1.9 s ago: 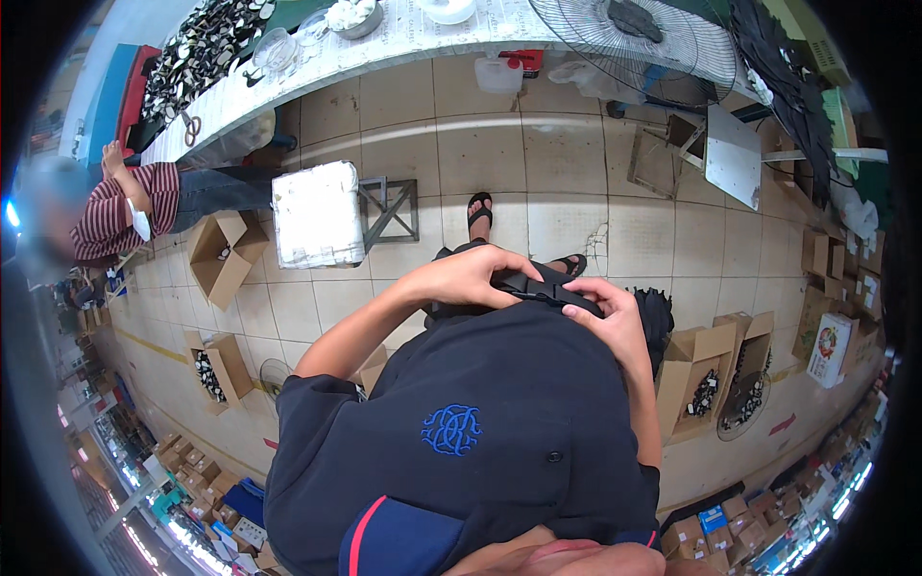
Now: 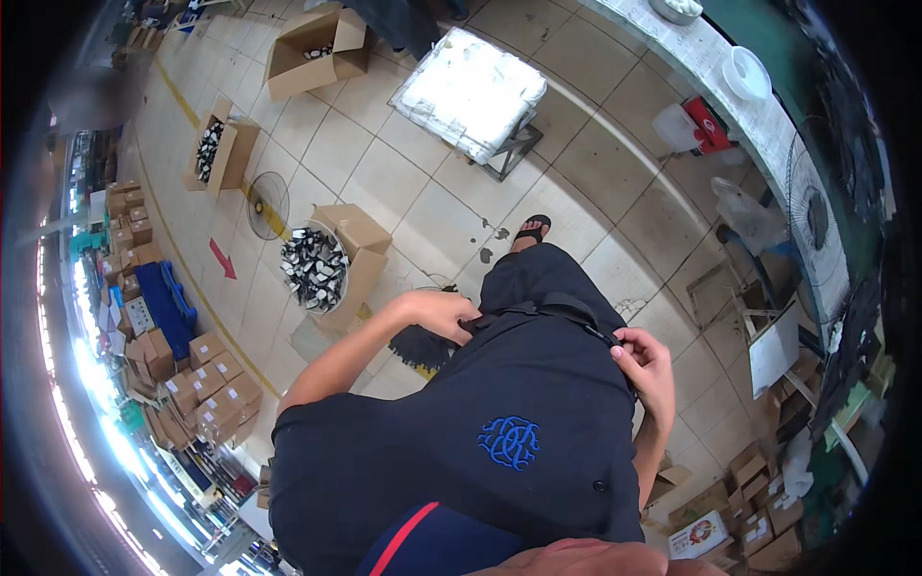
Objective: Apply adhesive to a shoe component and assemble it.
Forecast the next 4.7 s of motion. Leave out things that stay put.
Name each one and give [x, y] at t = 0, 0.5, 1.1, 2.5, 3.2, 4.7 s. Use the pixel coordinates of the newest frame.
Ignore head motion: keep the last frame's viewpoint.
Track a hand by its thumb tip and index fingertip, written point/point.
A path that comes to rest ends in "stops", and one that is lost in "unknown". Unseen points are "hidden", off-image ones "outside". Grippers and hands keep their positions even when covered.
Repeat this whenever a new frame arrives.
black webbing belt with buckle: [547, 308] [612, 335] [624, 368] [662, 348] [613, 399] [653, 413]
left hand: [466, 340]/[471, 332] [584, 302]/[578, 285] [612, 371]/[616, 356] [621, 420]/[613, 406] [665, 372]/[638, 370] [669, 355]/[643, 365]
right hand: [611, 352]/[615, 339] [619, 363]/[626, 347] [620, 383]/[628, 370] [652, 352]/[655, 347] [566, 432]/[583, 439] [656, 444]/[631, 438]

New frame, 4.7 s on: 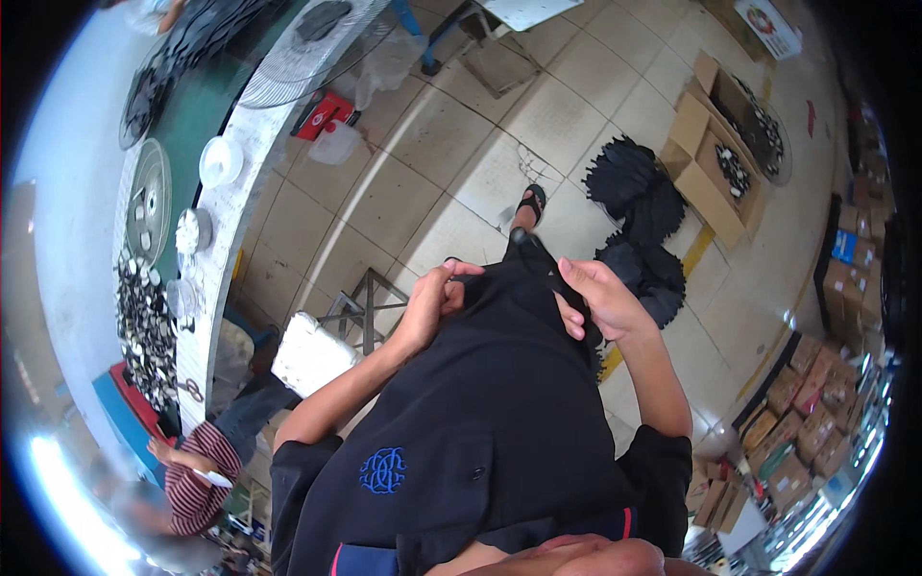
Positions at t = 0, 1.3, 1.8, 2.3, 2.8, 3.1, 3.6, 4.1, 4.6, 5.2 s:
black webbing belt with buckle: [530, 259] [445, 320] [455, 327] [454, 334] [465, 333] [464, 332] [455, 337] [500, 305] [568, 332] [587, 326]
left hand: [449, 262]/[479, 273] [382, 293]/[409, 265] [431, 337]/[434, 332] [460, 357]/[450, 337] [466, 356]/[455, 333] [467, 354]/[456, 331] [463, 355]/[454, 333] [496, 322]/[480, 302] [550, 340]/[545, 312] [560, 338]/[560, 307]
right hand: [568, 256]/[559, 292] [439, 341]/[454, 323] [459, 345]/[465, 322] [447, 319]/[448, 307] [468, 304]/[469, 310] [464, 311]/[466, 319] [450, 312]/[449, 315] [589, 209]/[586, 186] [570, 361]/[579, 334] [645, 301]/[637, 316]

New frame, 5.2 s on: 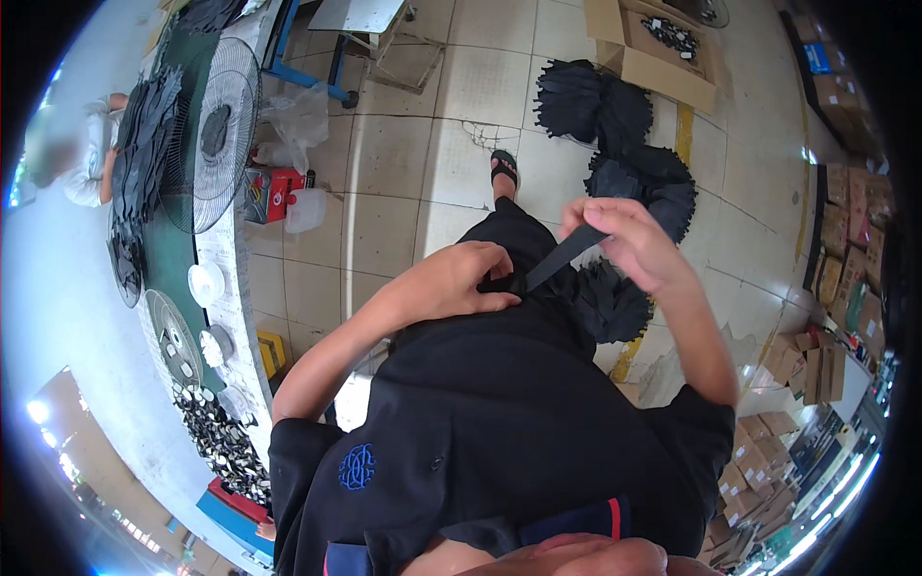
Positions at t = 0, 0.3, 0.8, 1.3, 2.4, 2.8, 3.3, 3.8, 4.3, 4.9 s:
black webbing belt with buckle: [530, 281] [544, 273] [553, 281] [573, 285] [534, 235] [550, 261] [552, 280] [520, 281] [542, 298] [545, 305]
left hand: [512, 304]/[503, 273] [554, 299]/[543, 279] [556, 309]/[553, 284] [573, 310]/[566, 290] [531, 228]/[531, 222] [555, 233]/[554, 241] [546, 234]/[546, 256] [506, 229]/[513, 251] [530, 322]/[529, 296] [525, 314]/[524, 297]
right hand: [574, 226]/[578, 246] [609, 170]/[621, 213] [644, 198]/[647, 241] [672, 207]/[673, 247] [555, 288]/[568, 268] [565, 308]/[570, 301] [571, 324]/[582, 317] [565, 309]/[565, 309] [563, 295]/[560, 310] [565, 289]/[560, 301]

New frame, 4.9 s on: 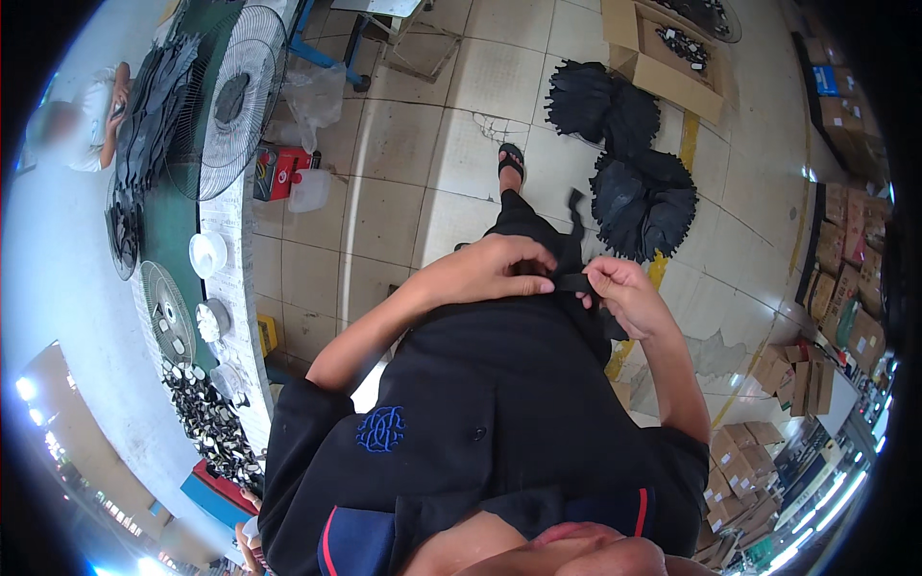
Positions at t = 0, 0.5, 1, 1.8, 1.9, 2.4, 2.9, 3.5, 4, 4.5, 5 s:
black webbing belt with buckle: [568, 282] [548, 267] [550, 257] [547, 272] [550, 271] [559, 272] [574, 263] [588, 258] [594, 253] [592, 243] [586, 244]
left hand: [552, 287]/[548, 273] [546, 292]/[541, 261] [548, 276]/[547, 266] [549, 295]/[538, 270] [551, 295]/[538, 270] [556, 296]/[546, 270] [580, 283]/[558, 261] [588, 277]/[567, 257] [589, 275]/[589, 266] [593, 266]/[590, 271] [553, 239]/[557, 231]
right hand: [586, 268]/[580, 280] [567, 233]/[561, 248] [593, 222]/[569, 243] [612, 242]/[584, 246] [613, 242]/[587, 250] [634, 245]/[606, 254] [659, 214]/[631, 225] [673, 202]/[646, 209] [679, 202]/[649, 207] [663, 177]/[634, 188] [662, 182]/[650, 183]

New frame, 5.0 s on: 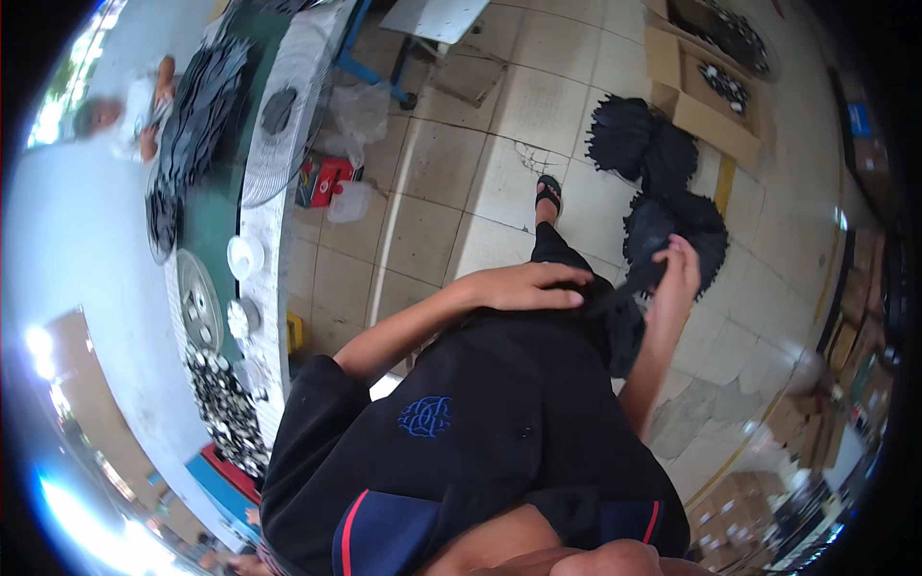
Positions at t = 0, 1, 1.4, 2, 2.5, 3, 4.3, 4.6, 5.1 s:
black webbing belt with buckle: [605, 300] [427, 422] [427, 431] [442, 433] [450, 416] [472, 381] [453, 411] [449, 420] [433, 426]
left hand: [572, 294]/[579, 284] [415, 458]/[405, 459] [437, 421]/[437, 410] [399, 484]/[398, 467] [395, 465]/[388, 464] [429, 435]/[419, 438] [432, 414]/[442, 429] [428, 423]/[440, 438] [418, 434]/[434, 449]
right hand: [687, 245]/[676, 244] [388, 429]/[399, 431] [355, 432]/[368, 439] [451, 420]/[446, 406] [461, 416]/[451, 399] [473, 400]/[472, 379] [472, 415]/[452, 397] [469, 420]/[449, 406] [446, 421]/[431, 402]

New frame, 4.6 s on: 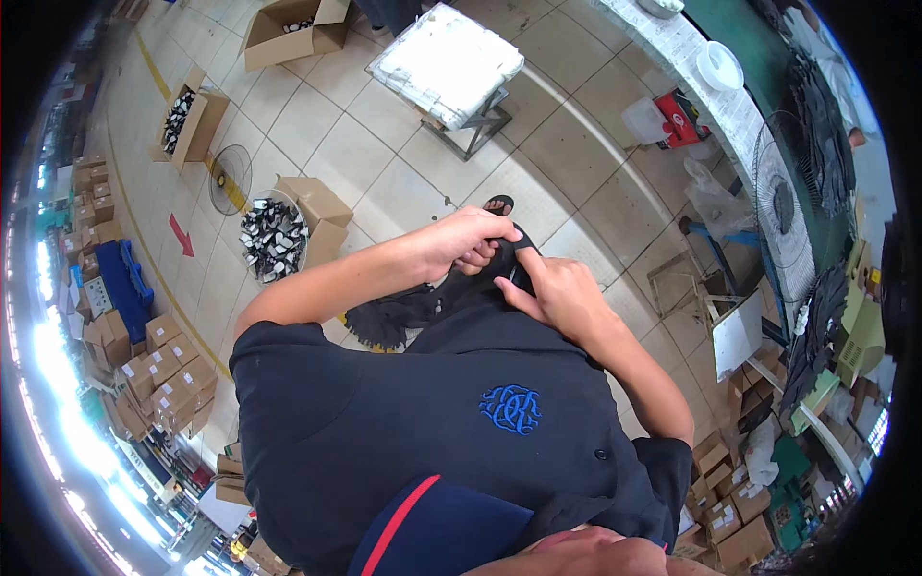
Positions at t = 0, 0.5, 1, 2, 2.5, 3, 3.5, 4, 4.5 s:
black webbing belt with buckle: [513, 264] [539, 272] [532, 288] [530, 280] [540, 278] [572, 281] [582, 277] [569, 272] [561, 296]
left hand: [517, 232]/[489, 239] [533, 243]/[500, 254] [517, 264]/[489, 272] [504, 257]/[477, 272] [499, 253]/[476, 268] [548, 281]/[543, 264] [568, 284]/[566, 266] [559, 288]/[557, 263] [526, 301]/[523, 278]
right hand: [503, 287]/[529, 268] [543, 297]/[568, 281] [543, 310]/[553, 290] [549, 302]/[560, 278] [564, 304]/[576, 281] [611, 326]/[613, 315] [609, 291]/[599, 314] [589, 279]/[589, 310] [608, 305]/[620, 328]

